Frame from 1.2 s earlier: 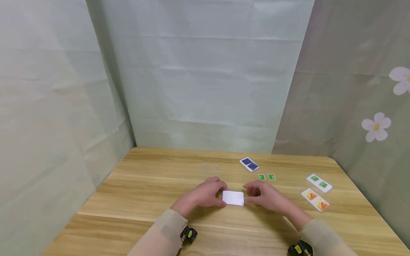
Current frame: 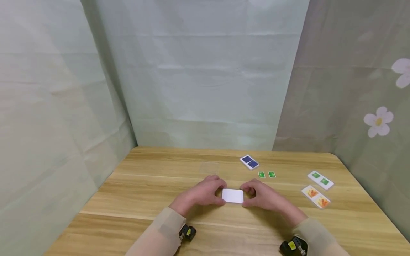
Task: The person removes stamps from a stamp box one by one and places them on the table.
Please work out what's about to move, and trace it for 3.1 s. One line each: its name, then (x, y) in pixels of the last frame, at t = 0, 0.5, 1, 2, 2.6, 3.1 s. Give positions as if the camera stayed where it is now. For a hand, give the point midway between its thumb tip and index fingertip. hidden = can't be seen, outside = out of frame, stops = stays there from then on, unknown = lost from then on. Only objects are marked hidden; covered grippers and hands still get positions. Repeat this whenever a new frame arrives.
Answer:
left hand: (219, 197) (218, 193) (210, 179) (200, 168) stops

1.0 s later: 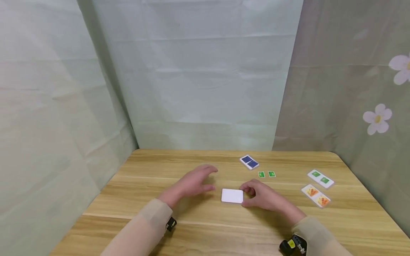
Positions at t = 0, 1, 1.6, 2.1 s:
left hand: (209, 179) (200, 169) stops

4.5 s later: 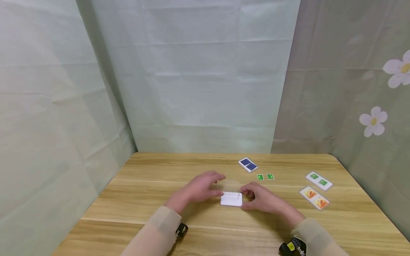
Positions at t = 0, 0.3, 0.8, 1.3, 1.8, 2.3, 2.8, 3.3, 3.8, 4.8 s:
clear plastic box lid: (230, 190) (231, 192) (230, 195) (231, 197) (231, 198) (231, 199) (231, 199) (232, 200) (231, 199) (225, 194)
left hand: (217, 186) (219, 190) (220, 194) (221, 197) (221, 200) (221, 200) (222, 201) (224, 209) (224, 217) (219, 210)

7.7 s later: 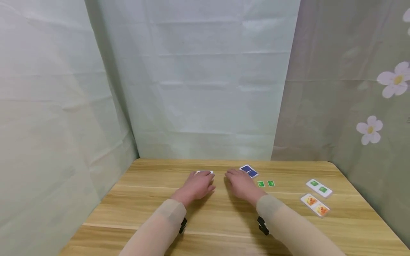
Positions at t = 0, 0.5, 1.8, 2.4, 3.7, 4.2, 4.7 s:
white box of blue stamps: (249, 171) (249, 171) (249, 171) (244, 172) (234, 185) (233, 191) (234, 198)
clear plastic box lid: (249, 171) (249, 171) (249, 171) (244, 172) (234, 185) (233, 191) (234, 197)
left hand: (207, 182) (220, 178) (239, 177) (234, 179) (226, 198) (225, 207) (225, 216)
right hand: (220, 179) (238, 179) (247, 180) (245, 180) (238, 190) (238, 197) (238, 204)

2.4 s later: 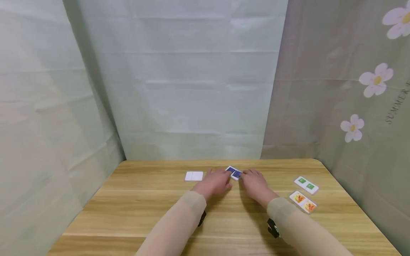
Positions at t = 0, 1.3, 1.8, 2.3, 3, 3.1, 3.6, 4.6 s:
white box of blue stamps: (234, 173) (225, 186) (224, 192) (225, 199) (227, 204) stops
clear plastic box lid: (234, 172) (225, 186) (224, 192) (225, 198) (227, 203) stops
left hand: (225, 180) (217, 199) (216, 208) (217, 217) (219, 220) (219, 216) (218, 207) (218, 207)
right hand: (235, 180) (229, 191) (229, 198) (230, 205) (231, 210) (231, 210) (231, 207) (227, 207)

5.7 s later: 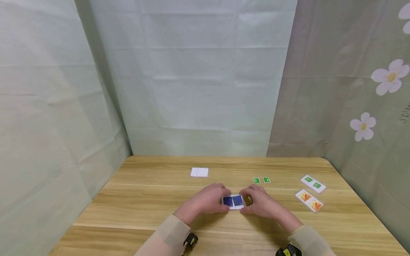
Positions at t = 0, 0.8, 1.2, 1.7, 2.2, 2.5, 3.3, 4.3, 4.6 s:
clear plastic box lid: (233, 201) (234, 200) (233, 194) (226, 188) (227, 183) stops
left hand: (223, 204) (224, 201) (221, 195) (216, 188) (218, 184) (219, 184) (220, 185) (221, 203) (220, 204)

